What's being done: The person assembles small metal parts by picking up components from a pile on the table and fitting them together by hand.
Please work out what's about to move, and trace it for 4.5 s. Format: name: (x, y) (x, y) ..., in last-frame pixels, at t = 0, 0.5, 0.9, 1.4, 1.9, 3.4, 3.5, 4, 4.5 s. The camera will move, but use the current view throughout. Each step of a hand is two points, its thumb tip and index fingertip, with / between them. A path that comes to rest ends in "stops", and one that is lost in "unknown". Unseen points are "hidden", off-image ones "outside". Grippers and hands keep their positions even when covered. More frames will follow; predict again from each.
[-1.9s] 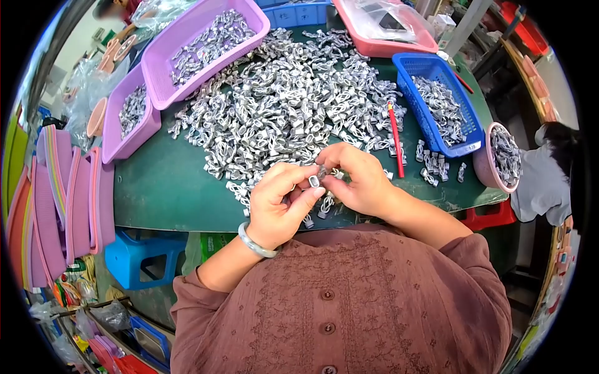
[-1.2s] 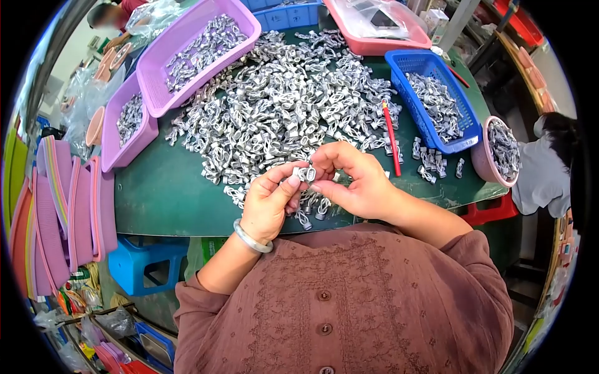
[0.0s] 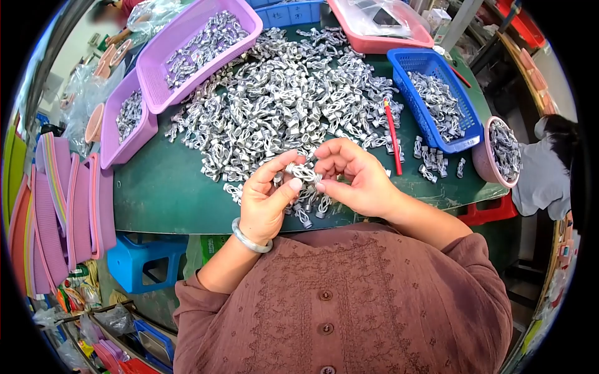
small silver metal part: (303, 173) (278, 182) hidden hidden hidden hidden hidden hidden hidden
small silver metal part: (323, 206) (321, 208) (316, 192) (316, 189) (309, 183) hidden hidden hidden hidden
handful of silver metal parts: hidden (279, 192) (285, 197) (282, 191) hidden (278, 205) (278, 193) hidden hidden
left hand: (297, 178)/(294, 154) (275, 169)/(281, 155) (311, 203)/(312, 179) (308, 180)/(308, 173) (299, 167)/(305, 174) (292, 183)/(294, 174) (303, 194)/(304, 177) (313, 181)/(314, 168) (299, 164)/(305, 171)
right hand: (320, 186)/(319, 157) (334, 206)/(330, 200) (327, 194)/(321, 187) (329, 180)/(318, 172) (333, 173)/(318, 161) (327, 185)/(326, 182) (326, 181)/(326, 178) (324, 186)/(318, 181) (329, 176)/(314, 163)

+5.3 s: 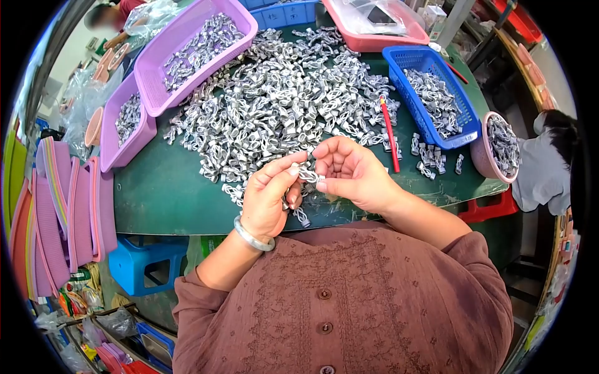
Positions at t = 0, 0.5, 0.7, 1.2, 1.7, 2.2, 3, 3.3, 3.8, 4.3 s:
small silver metal part: (308, 174) (281, 177) (280, 176) (278, 177) hidden hidden hidden hidden hidden hidden
handful of silver metal parts: hidden (271, 190) (271, 191) (268, 191) (274, 185) (281, 192) (303, 194) (304, 195) (305, 194) (299, 196)
left hand: (294, 168)/(304, 157) (260, 162)/(270, 168) (267, 166)/(269, 169) (267, 173)/(274, 150) (304, 175)/(304, 161) (312, 184)/(312, 164) (306, 162)/(312, 170) (305, 160)/(312, 171) (302, 160)/(312, 153) (295, 160)/(316, 157)
right hand: (320, 186)/(316, 158) (320, 178)/(314, 174) (318, 182)/(318, 180) (323, 174)/(319, 166) (323, 184)/(320, 174) (322, 176)/(321, 165) (328, 163)/(321, 161) (332, 159)/(323, 161) (327, 175)/(325, 153) (329, 180)/(324, 158)

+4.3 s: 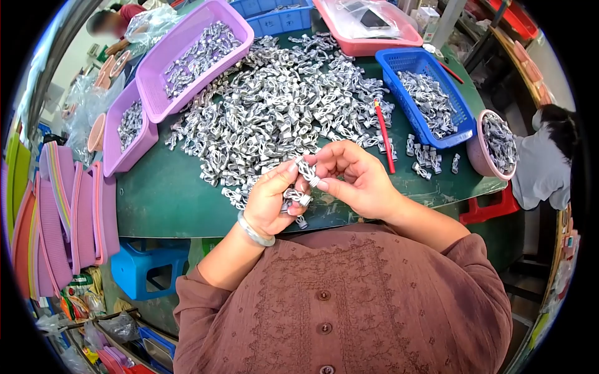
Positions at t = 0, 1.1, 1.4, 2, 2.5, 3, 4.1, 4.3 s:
handful of silver metal parts: (295, 197) (244, 179) (170, 243) hidden hidden hidden hidden hidden
left hand: (291, 162)/(311, 159) (237, 152)/(254, 144) (164, 224)/(171, 218) (205, 271)/(196, 263) (222, 210)/(219, 206) (267, 184)/(259, 168) (260, 180)/(261, 181) (259, 179)/(259, 177)
right hand: (323, 181)/(317, 160) (333, 171)/(327, 162) (326, 180)/(321, 171) (281, 185)/(274, 179) (285, 187)/(285, 184) (290, 186)/(290, 182) (303, 170)/(297, 163) (305, 168)/(299, 161)

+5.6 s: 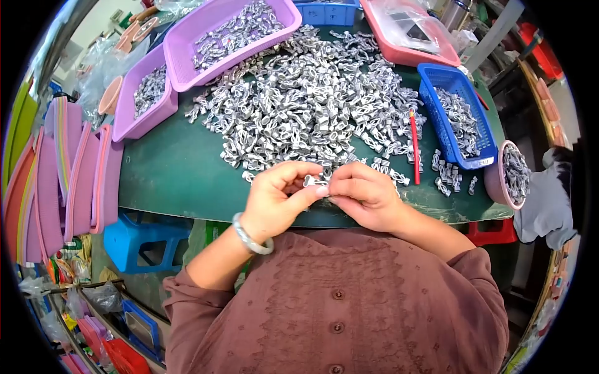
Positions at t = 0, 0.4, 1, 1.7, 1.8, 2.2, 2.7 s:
small silver metal part: (316, 181) (329, 171) (343, 11) hidden hidden hidden hidden
small silver metal part: hidden hidden hidden hidden hidden (302, 174) (321, 179)
left hand: (321, 189)/(320, 173) (337, 182)/(339, 156) (296, 167)/(294, 156) (293, 193)/(289, 186) (293, 191)/(289, 184) (307, 183)/(301, 165) (318, 181)/(322, 164)
right hand: (337, 197)/(330, 190) (341, 191)/(339, 183) (344, 17)/(347, 16) (325, 179)/(323, 167) (324, 178)/(323, 168) (324, 185)/(319, 175) (332, 193)/(333, 180)

